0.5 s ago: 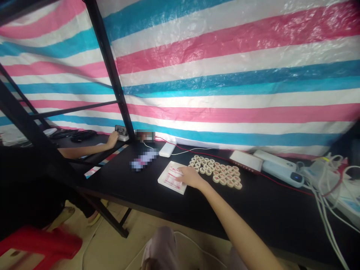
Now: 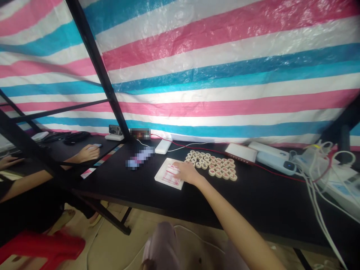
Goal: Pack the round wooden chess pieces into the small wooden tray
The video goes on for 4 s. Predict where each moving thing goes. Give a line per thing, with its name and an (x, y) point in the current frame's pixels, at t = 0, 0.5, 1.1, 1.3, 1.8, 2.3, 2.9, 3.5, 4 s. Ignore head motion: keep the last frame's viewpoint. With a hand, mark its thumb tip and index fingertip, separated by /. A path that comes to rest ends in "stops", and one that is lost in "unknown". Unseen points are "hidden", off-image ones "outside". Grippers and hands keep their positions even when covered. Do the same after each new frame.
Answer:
small pale square tray: (171, 173) (171, 173) (172, 174) (171, 180) (172, 190) (172, 190) (172, 190) (172, 187) (176, 182)
folded red-lined chessboard sheet: (172, 174) (171, 174) (171, 182) stops
round wooden chess piece, black 卒: (187, 163) (187, 163) (187, 163) (187, 163) (187, 163) (187, 166) (186, 164) (172, 169) (166, 168)
right hand: (174, 176)/(172, 167) (173, 176)/(169, 154) (190, 166)/(186, 163) (190, 166)/(188, 164) (189, 165)/(187, 164) (187, 162)/(187, 165) (187, 160)/(186, 165) (169, 171)/(170, 167) (165, 171)/(167, 170)

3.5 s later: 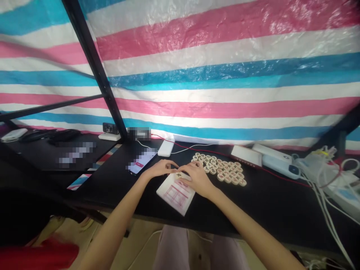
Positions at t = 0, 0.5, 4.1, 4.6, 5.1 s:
round wooden chess piece, black 卒: (180, 176) (171, 174) (171, 170) stops
left hand: (177, 172)/(177, 170) (173, 168)/(172, 172) (142, 134)/(132, 129) stops
right hand: (179, 179)/(179, 174) (172, 177)/(174, 176) (180, 167)/(174, 158) stops

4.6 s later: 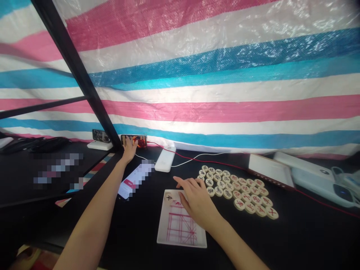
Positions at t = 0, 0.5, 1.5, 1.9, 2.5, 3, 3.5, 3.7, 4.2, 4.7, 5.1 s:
small pale square tray: (182, 218) (182, 218) (182, 218) (184, 211) (183, 212) stops
round wooden chess piece, black 士: hidden hidden hidden (200, 179) (183, 196) (181, 194) stops
left hand: (137, 141)/(127, 135) (136, 140)/(127, 133) (171, 193)/(176, 186) (172, 194)/(177, 188) (178, 199)/(178, 190) (178, 197)/(179, 190) (177, 192)/(178, 189) (177, 188)/(178, 189) (123, 142)/(119, 137) (129, 147)/(124, 138) (131, 145)/(124, 137)
right hand: (182, 193)/(173, 179) (183, 192)/(174, 179) (200, 184)/(197, 183) (202, 181)/(200, 178) (184, 199)/(186, 199) (187, 193)/(185, 194) (209, 183)/(208, 183) (207, 185)/(206, 185) (209, 184)/(205, 183) stops

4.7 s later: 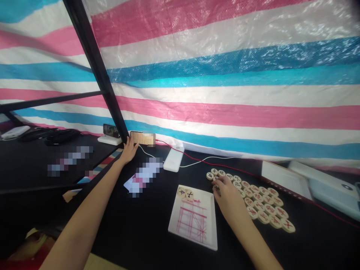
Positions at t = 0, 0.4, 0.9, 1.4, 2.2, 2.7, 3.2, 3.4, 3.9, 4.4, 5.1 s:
small pale square tray: (194, 216) (194, 216) (194, 216) (194, 216) (194, 216) (197, 214) (198, 217) (197, 217) (196, 218) (196, 218) (204, 215)
round wooden chess piece, black 卒: (215, 182) (217, 184) (218, 185) (220, 187) (199, 195) (196, 193) (201, 196) stops
round wooden chess piece, black 砲: hidden hidden hidden hidden hidden hidden hidden hidden (222, 203) (223, 196) (223, 206)
left hand: (138, 143)/(133, 134) (140, 142)/(134, 133) (142, 142)/(135, 133) (139, 141)/(132, 133) (190, 185)/(194, 182) (191, 197)/(194, 190) (192, 196)/(196, 191) (191, 194)/(194, 191) (191, 195)/(194, 192) (192, 194)/(195, 192) (199, 196)/(200, 192)
right hand: (217, 187)/(213, 186) (217, 187)/(212, 186) (217, 186)/(212, 186) (217, 186)/(215, 187) (204, 197)/(204, 199) (199, 197)/(201, 200) (209, 190)/(203, 191) (218, 195)/(213, 196) (224, 205)/(219, 200) (223, 196)/(223, 196) (219, 200)/(220, 204)

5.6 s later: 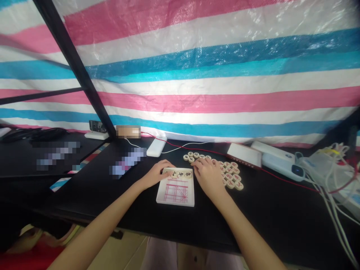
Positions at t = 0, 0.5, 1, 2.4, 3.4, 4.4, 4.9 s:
small pale square tray: (176, 187) (173, 189) (174, 190) (174, 195) (176, 193) (173, 194) (174, 196)
round wooden chess piece, black 馬: hidden (200, 173) (203, 171) (166, 182) stops
round wooden chess piece, black character: hidden (190, 160) (190, 160) (190, 160) (190, 160) (175, 189) (168, 186)
left hand: (173, 173)/(176, 170) (171, 171)/(174, 170) (168, 168)/(167, 171) (170, 170)/(169, 174) (169, 179)/(171, 173) stops
right hand: (196, 166)/(192, 167) (198, 173)/(196, 173) (203, 171)/(198, 173) (170, 193)/(162, 186) (194, 166)/(191, 160) (172, 194)/(173, 190) (174, 189)/(167, 188)

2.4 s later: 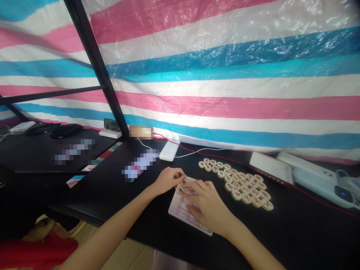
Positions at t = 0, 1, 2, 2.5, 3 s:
round wooden chess piece, black character: (208, 168) (207, 167) (192, 200) (184, 195) (190, 196)
left hand: (186, 178)/(184, 181) (186, 188)/(186, 181) (186, 190)/(186, 179) (185, 189)/(186, 180) (191, 193)/(192, 175)
right hand: (187, 205)/(178, 195) (212, 175)/(209, 168) (190, 206)/(191, 202) (192, 201)/(184, 198) (205, 185)/(199, 180)

